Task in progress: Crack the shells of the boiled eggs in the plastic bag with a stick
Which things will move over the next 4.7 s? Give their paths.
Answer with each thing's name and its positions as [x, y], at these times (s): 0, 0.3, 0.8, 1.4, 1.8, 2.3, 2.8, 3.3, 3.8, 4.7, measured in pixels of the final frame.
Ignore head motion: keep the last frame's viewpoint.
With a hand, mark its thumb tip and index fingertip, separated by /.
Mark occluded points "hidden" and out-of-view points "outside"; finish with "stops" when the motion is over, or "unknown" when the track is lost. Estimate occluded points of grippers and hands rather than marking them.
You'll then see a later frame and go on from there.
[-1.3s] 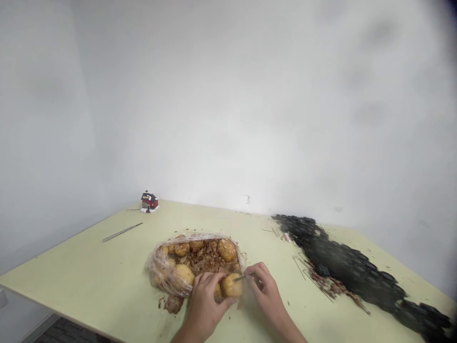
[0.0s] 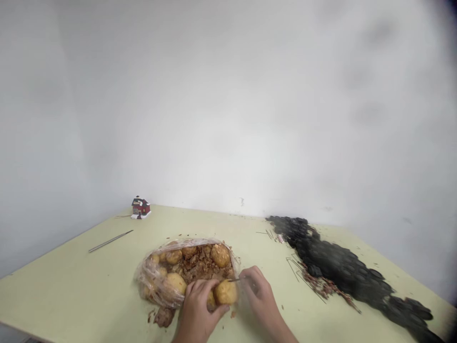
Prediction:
short dark stick: [235, 280] [236, 281] [233, 292] [232, 298] [230, 302] [231, 296] [232, 290] [231, 292] [229, 295] [230, 295]
right hand: [243, 278]/[239, 282] [245, 280]/[239, 284] [243, 285]/[239, 291] [243, 295]/[236, 296] [241, 300]/[235, 304] [241, 296]/[235, 298] [242, 291]/[235, 292] stops

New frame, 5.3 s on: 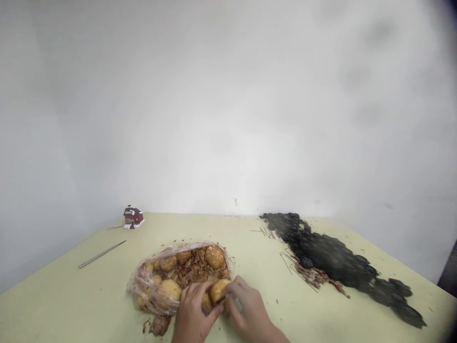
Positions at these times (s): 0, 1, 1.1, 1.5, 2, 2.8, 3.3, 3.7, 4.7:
short dark stick: [222, 300] [223, 295] [223, 292] [222, 294] [223, 289] [223, 297] stops

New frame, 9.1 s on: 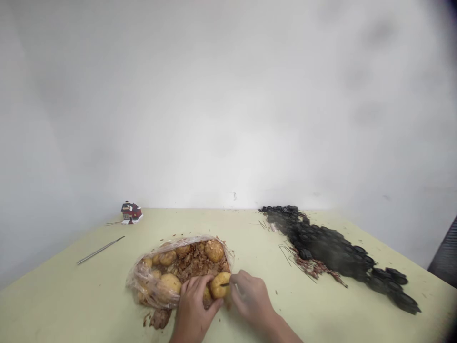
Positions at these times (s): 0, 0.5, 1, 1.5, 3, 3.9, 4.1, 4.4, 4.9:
right hand: [236, 287]/[231, 291] [235, 287]/[230, 292] [236, 283]/[230, 287] [236, 282]/[230, 285] [235, 284]/[230, 289] [236, 283]/[232, 285] [237, 281]/[234, 283] [235, 279]/[233, 281] [234, 274]/[231, 277]

